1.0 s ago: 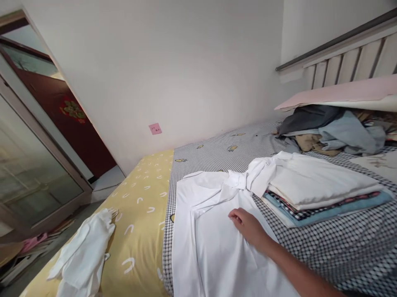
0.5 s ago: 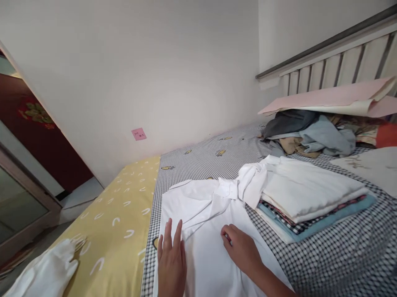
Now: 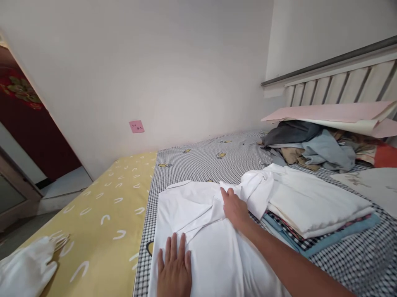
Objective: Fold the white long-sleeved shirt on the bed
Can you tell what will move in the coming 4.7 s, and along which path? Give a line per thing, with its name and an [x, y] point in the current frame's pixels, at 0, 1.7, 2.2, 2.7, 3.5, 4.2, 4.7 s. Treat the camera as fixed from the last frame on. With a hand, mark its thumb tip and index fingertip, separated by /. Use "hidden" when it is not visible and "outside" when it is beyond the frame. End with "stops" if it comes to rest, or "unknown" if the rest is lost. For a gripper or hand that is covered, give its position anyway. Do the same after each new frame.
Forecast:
white long-sleeved shirt: [210, 241] [207, 256] [199, 253] [203, 258] [209, 245] [211, 248] [214, 269]
left hand: [184, 254]/[184, 236] [188, 256]/[190, 238] [189, 255]/[188, 237] [188, 254]/[186, 235] [189, 255]/[185, 236] [189, 254]/[185, 238] [171, 270]/[175, 255]
right hand: [229, 203]/[222, 194] [227, 134]/[231, 136] [158, 154]/[164, 157] [141, 164]/[150, 166] [209, 189]/[212, 190] [172, 229]/[170, 221] [190, 226]/[190, 209]

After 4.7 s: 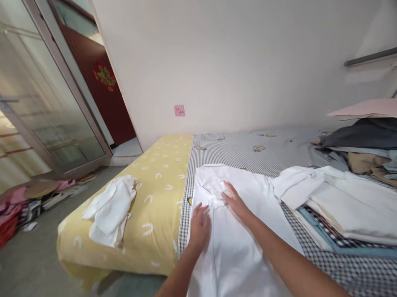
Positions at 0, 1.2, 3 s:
white long-sleeved shirt: [239, 227] [255, 255] [251, 265]
left hand: [205, 216]/[208, 209] outside unknown
right hand: [223, 193]/[223, 182] outside outside

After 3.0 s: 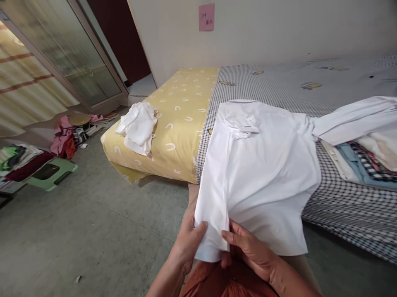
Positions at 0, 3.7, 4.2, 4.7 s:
white long-sleeved shirt: [261, 172] [244, 157] [238, 175] [236, 172]
right hand: [220, 228]/[210, 221] [260, 124]/[253, 126] [296, 236]/[299, 238] [287, 233]/[266, 229]

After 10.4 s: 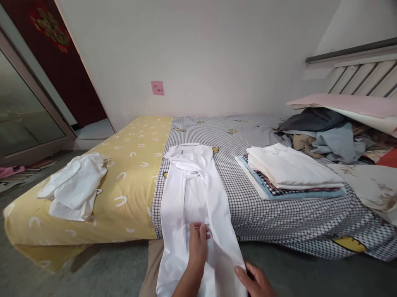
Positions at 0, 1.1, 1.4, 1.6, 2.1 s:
left hand: [204, 221]/[204, 227] [174, 246]/[168, 242] [181, 261]/[176, 252] [179, 263]/[179, 258] [177, 282]/[177, 274]

